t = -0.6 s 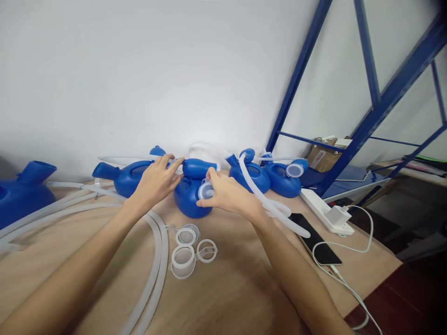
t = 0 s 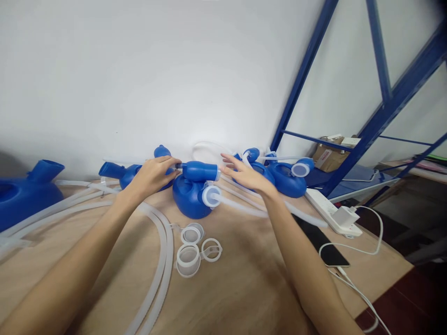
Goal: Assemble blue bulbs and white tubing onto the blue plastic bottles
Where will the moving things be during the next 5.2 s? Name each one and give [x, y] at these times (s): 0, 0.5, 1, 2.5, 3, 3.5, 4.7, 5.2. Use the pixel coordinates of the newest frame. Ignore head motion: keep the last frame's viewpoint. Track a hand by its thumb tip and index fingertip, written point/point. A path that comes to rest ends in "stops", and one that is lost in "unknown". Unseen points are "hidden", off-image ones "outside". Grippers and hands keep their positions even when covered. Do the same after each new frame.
white corrugated tube with cap: [241, 207] [236, 214] [236, 215] [259, 242] stops
translucent white plastic cap: [219, 173] [219, 170] [219, 170] [223, 169] [225, 171] [226, 173] [224, 180] [221, 196]
left hand: [179, 170]/[180, 164] [183, 167]/[175, 181] [177, 167]/[176, 171] [188, 178]/[174, 177] [201, 183]/[194, 168] [202, 183]/[195, 170] [201, 182]/[191, 170] [201, 184]/[191, 171]
right hand: [216, 166]/[217, 155] [206, 170]/[210, 162] [206, 171]/[208, 165] [210, 173]/[212, 162] [218, 162]/[216, 172] [225, 160]/[218, 166] [208, 173]/[207, 170] unknown

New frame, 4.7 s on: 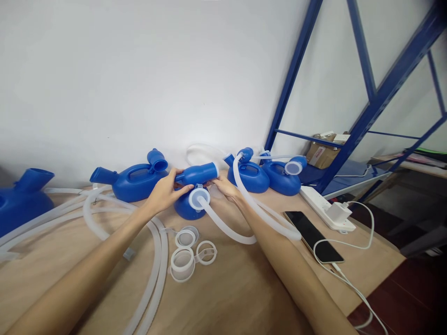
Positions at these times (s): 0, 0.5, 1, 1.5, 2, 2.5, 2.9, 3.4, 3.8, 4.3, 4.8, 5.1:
translucent white plastic cap: [219, 181] [216, 198] [212, 218] [207, 244] stops
white plastic ring: [217, 170] [218, 172] [217, 171] [217, 171] [221, 172] [225, 170] [217, 209] [208, 233] stops
white plastic ring: [199, 199] [199, 199] [199, 199] [199, 199] [199, 199] [199, 199] [199, 199] [199, 199] [190, 205] stops
left hand: [194, 184]/[185, 173] [194, 186]/[185, 174] [195, 185]/[185, 173] [194, 186]/[186, 172] [195, 178]/[189, 177] [193, 180]/[190, 170] [187, 176]/[186, 171] [190, 175]/[188, 166] [194, 170]/[190, 166] stops

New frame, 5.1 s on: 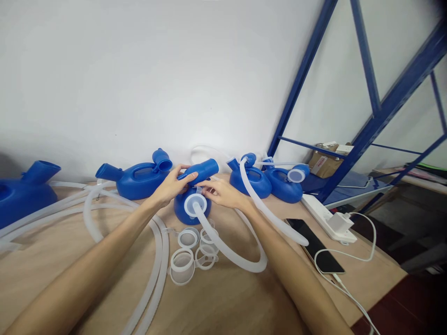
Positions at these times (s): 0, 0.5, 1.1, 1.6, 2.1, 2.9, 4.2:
blue plastic bottle: [191, 207] [191, 207] [180, 208] [182, 206] [183, 203] stops
white corrugated tube with cap: [254, 267] [254, 226] [241, 213] [214, 200] [266, 231] stops
white plastic ring: [195, 205] hidden hidden [201, 202] [204, 197] [197, 199] [194, 239]
left hand: [199, 172]/[194, 170] [198, 172]/[192, 169] [198, 173]/[196, 164] [198, 175]/[195, 164] [196, 174]/[193, 162] stops
right hand: [203, 190]/[193, 187] [186, 224]/[186, 195] [203, 209]/[190, 195] [212, 209]/[199, 190] [221, 218]/[216, 208] [193, 203]/[200, 209] [174, 205]/[201, 173]

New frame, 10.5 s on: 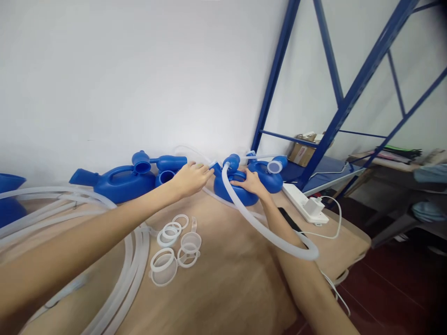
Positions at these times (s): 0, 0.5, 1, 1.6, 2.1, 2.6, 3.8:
blue plastic bottle: hidden [253, 188] [239, 206] [239, 208] [247, 216] [230, 220] [229, 216]
blue bulb: hidden [237, 156] [233, 174] [230, 176] [236, 184] [224, 187] [225, 185]
white corrugated tube with cap: hidden [353, 303] [274, 303] [268, 319] [289, 319] outside outside
white plastic ring: hidden hidden hidden hidden [204, 194] [191, 203] [188, 198]
left hand: [203, 178]/[212, 173] [226, 165]/[227, 152] [218, 178]/[215, 179] [210, 175]/[205, 176] [208, 161]/[214, 155] [192, 189]/[206, 175] [192, 202]/[176, 211]

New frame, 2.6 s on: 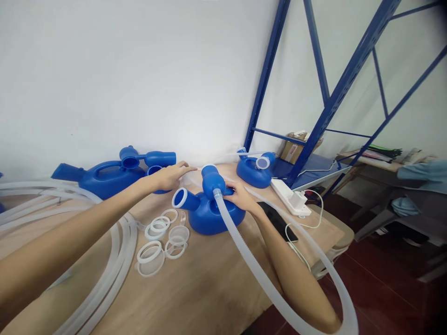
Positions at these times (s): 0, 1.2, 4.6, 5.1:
blue bulb: [213, 181] [215, 179] [142, 231] [114, 235]
white corrugated tube with cap: [297, 321] [315, 321] [143, 156] outside
left hand: [182, 184]/[197, 171] [179, 195]/[163, 204] [27, 298]/[58, 275] [112, 269]/[121, 262]
right hand: [219, 196]/[215, 191] [222, 193]/[218, 187] [128, 160]/[105, 168] [61, 182]/[0, 202]

